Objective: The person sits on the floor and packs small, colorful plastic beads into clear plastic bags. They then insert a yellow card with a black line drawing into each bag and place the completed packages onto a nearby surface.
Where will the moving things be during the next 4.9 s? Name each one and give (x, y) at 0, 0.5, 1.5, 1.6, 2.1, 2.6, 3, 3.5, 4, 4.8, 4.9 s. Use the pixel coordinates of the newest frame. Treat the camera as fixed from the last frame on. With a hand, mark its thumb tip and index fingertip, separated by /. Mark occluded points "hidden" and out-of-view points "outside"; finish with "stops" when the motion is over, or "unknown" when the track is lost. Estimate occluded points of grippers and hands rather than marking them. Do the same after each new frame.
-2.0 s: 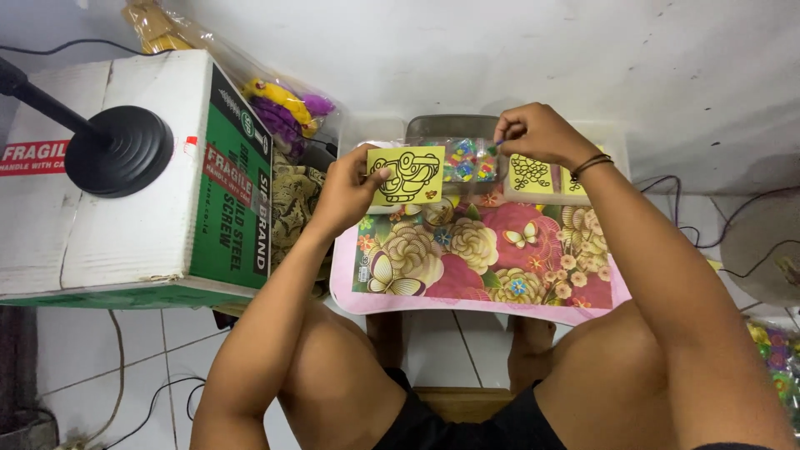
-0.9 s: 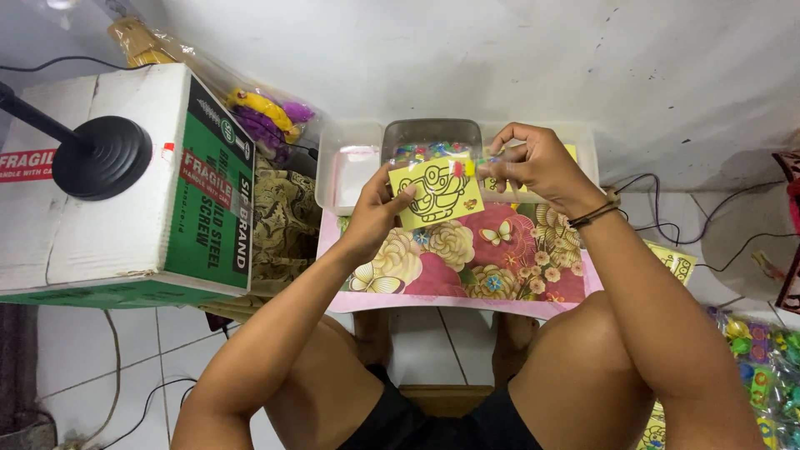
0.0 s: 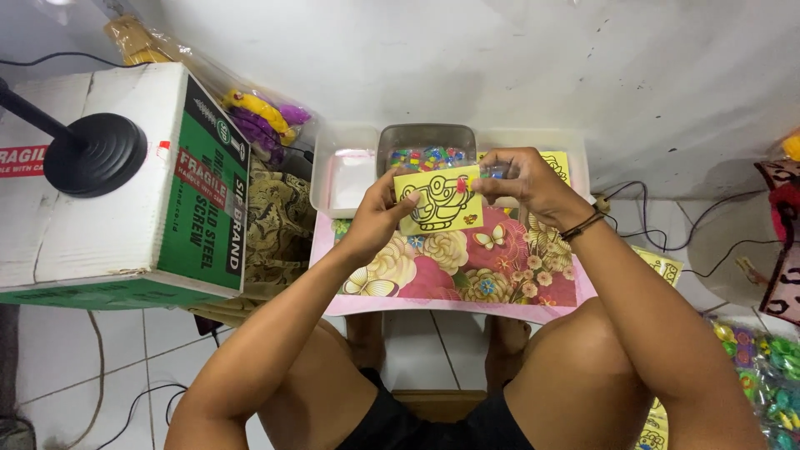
yellow car card in clear plastic bag: (440, 200) (437, 201) (440, 204) (445, 206) (439, 204) (449, 207) (451, 208) (428, 191) (384, 168) (392, 177) (390, 174)
small strip of colorful beads: (481, 179) (477, 183) (468, 196) (462, 194) (449, 189) (437, 190) (434, 191) (412, 175) (366, 154) (377, 162) (372, 160)
left hand: (414, 194)/(420, 177) (411, 198)/(417, 177) (414, 201)/(418, 178) (424, 204)/(427, 182) (425, 193)/(422, 186) (429, 201)/(432, 186) (432, 204)/(435, 187) (406, 180)/(416, 168) (353, 158)/(360, 146) (366, 166)/(375, 156) (362, 167)/(369, 155)
right hand: (473, 185)/(477, 177) (470, 192)/(474, 181) (462, 199)/(469, 185) (458, 199)/(470, 189) (464, 191)/(459, 187) (454, 187)/(458, 182) (455, 189)/(457, 186) (474, 162)/(469, 165) (438, 224)/(429, 210) (440, 200)/(439, 207) (446, 192)/(439, 194)

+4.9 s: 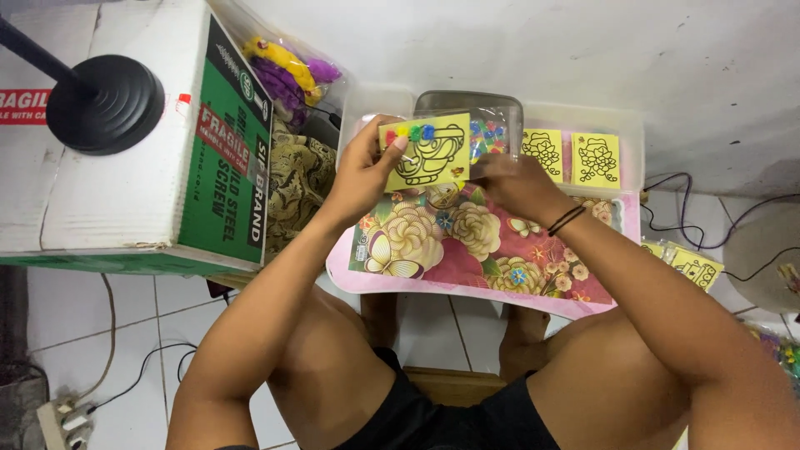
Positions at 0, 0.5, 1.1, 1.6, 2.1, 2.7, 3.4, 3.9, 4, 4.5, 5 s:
yellow car card in clear plastic bag: (428, 151) (428, 150) (483, 176) (486, 182) (480, 179) (478, 175) (511, 147) (499, 212) (501, 214) (499, 182) (502, 179)
small strip of colorful beads: (410, 134) (409, 132) (458, 158) (463, 164) (456, 162) (454, 159) (482, 145) (477, 221) (480, 225) (476, 197) (480, 192)
thin wooden stick: hidden (525, 141) (521, 162) (507, 176) (499, 184) hidden hidden hidden hidden hidden hidden
left hand: (399, 141)/(406, 128) (396, 137)/(404, 126) (447, 160)/(456, 151) (470, 191)/(461, 162) (464, 189)/(454, 157) (463, 184)/(455, 152) (471, 187)/(445, 159) (466, 190)/(464, 150) (464, 181)/(459, 147) (464, 166)/(468, 149) (463, 167)/(463, 162)
right hand: (482, 175)/(473, 177) (551, 133)/(556, 125) (513, 181)/(517, 167) (511, 188)/(512, 173) (519, 180)/(515, 169) (575, 120)/(528, 156) (554, 140)/(592, 78) (530, 194)/(526, 120) (528, 185)/(540, 106) (529, 168)/(528, 142) (532, 158)/(529, 145)

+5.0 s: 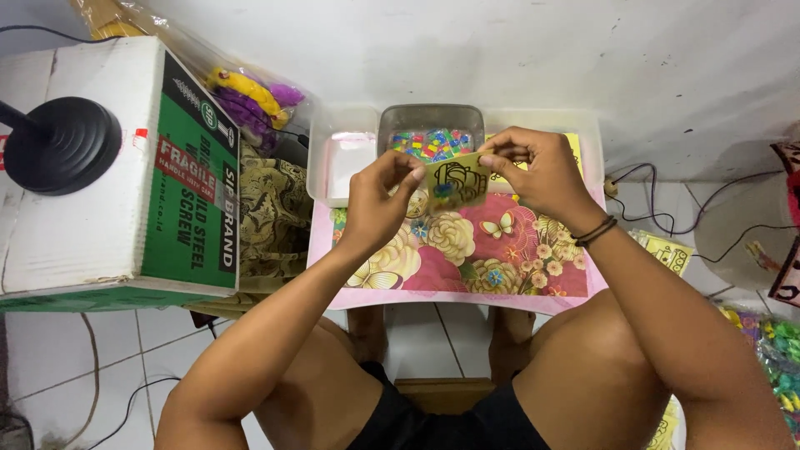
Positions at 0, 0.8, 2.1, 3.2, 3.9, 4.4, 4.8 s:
yellow car card in clear plastic bag: (456, 181) (464, 186) (721, 297) (652, 261) (669, 260) stops
small strip of colorful beads: (441, 195) (448, 202) (685, 296) hidden hidden (645, 269) (645, 269)
left hand: (421, 173)/(421, 168) (421, 184)/(429, 166) (409, 194)/(410, 168) (432, 203)/(429, 182) (396, 254)/(379, 254) (385, 256)/(369, 252) (386, 256)/(368, 251)
right hand: (487, 159)/(483, 146) (487, 165)/(487, 130) (758, 293)/(765, 286) (634, 276)/(644, 267) (596, 140)/(594, 127) (361, 158)/(358, 161) (364, 163)/(358, 168)

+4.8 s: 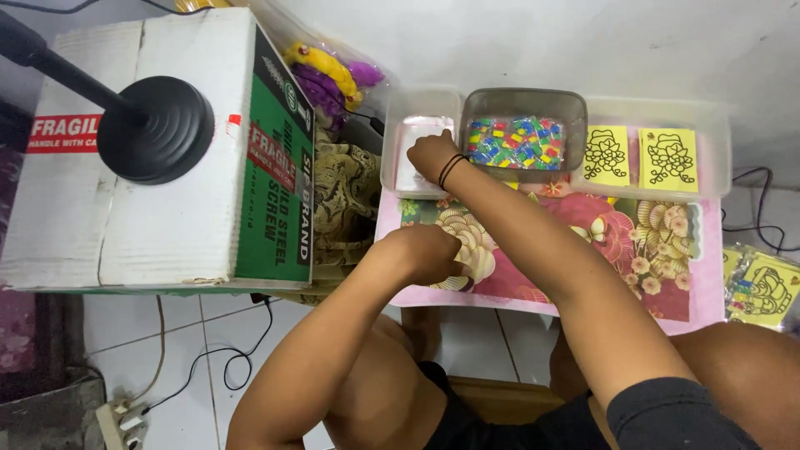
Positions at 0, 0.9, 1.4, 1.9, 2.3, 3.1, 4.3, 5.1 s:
clear plastic bag: (420, 156) (526, 162) (575, 179) (596, 228) (596, 222) (584, 208) (588, 197) (590, 206)
yellow flower card: (668, 159) (668, 159) (668, 159) (668, 159) (668, 159) (657, 169) (688, 159) (653, 127)
left hand: (465, 271)/(441, 261) (468, 196)/(474, 203) (541, 188)/(540, 195) (565, 245)/(566, 242) (550, 229)/(550, 217) (544, 226)/(539, 218) (527, 214)/(521, 215) (527, 210)/(521, 213)
right hand: (431, 160)/(424, 164) (543, 185)/(548, 172) (556, 248)/(569, 232) (594, 244)/(574, 172) (589, 222)/(586, 172) (646, 186)/(664, 176) (734, 147)/(711, 139) (711, 147)/(715, 134)

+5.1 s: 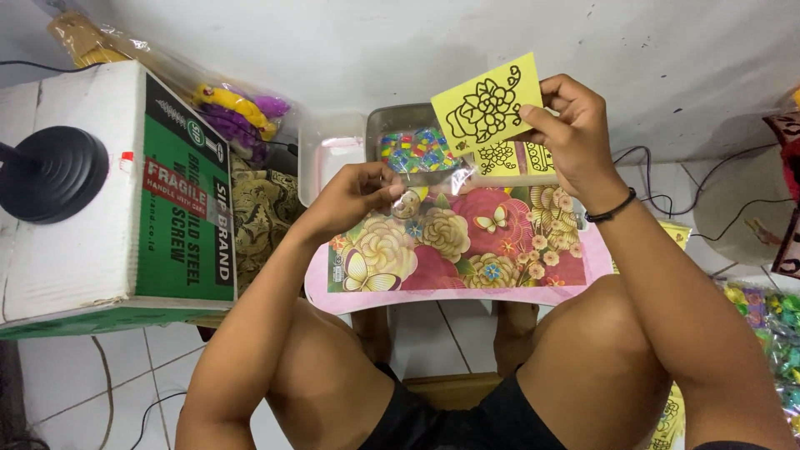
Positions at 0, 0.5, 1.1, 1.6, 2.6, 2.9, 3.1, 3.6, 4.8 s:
clear plastic bag: (431, 175) (428, 169) (431, 157) (425, 167) (427, 208) (443, 196) (452, 190) (445, 168) (418, 155)
yellow flower card: (488, 105) (484, 111) (537, 87) (491, 110) (475, 177) (460, 192) (459, 190) (436, 175) (411, 159)
left hand: (400, 192)/(398, 196) (398, 188)/(402, 190) (399, 189)/(397, 187) (399, 187)/(396, 185) (414, 189)/(418, 177) (421, 195)/(420, 162) (422, 204)/(422, 202) (418, 183)/(418, 179) (383, 168)/(391, 151)
right hand: (525, 112)/(525, 101) (519, 125)/(519, 114) (568, 101)/(569, 69) (512, 118)/(526, 126) (499, 170)/(490, 167) (512, 183)/(484, 197) (500, 157)/(466, 132) (474, 166)/(468, 140) (469, 131)/(474, 137)

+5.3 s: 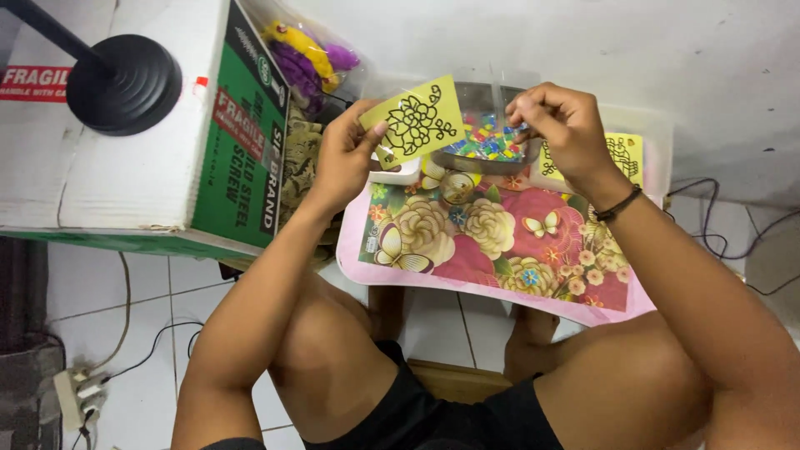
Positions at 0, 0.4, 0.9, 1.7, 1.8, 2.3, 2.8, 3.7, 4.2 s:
clear plastic bag: (428, 117) (381, 107) (383, 116) (429, 134) (441, 141) (496, 181) (514, 196) (499, 194) (456, 160)
yellow flower card: (412, 121) (368, 111) (370, 121) (414, 139) (428, 144) (486, 183) (503, 198) (486, 196) (445, 162)
small strip of colorful beads: hidden hidden (463, 134) (520, 111) (534, 117) (546, 162) (518, 180) (470, 177) (425, 141)
left hand: (382, 123)/(392, 106) (335, 115)/(346, 102) (338, 125)/(350, 113) (387, 141)/(394, 127) (398, 145)/(406, 139) (456, 170)/(466, 153) (470, 186)/(480, 170) (462, 188)/(461, 188) (424, 143)/(431, 138)
right hand: (518, 98)/(514, 119) (464, 129)/(466, 130) (465, 152)/(466, 142) (523, 114)/(518, 101) (543, 115)/(542, 101) (551, 164)/(565, 131) (519, 185)/(526, 169) (494, 180)/(505, 170) (523, 131)/(509, 148)

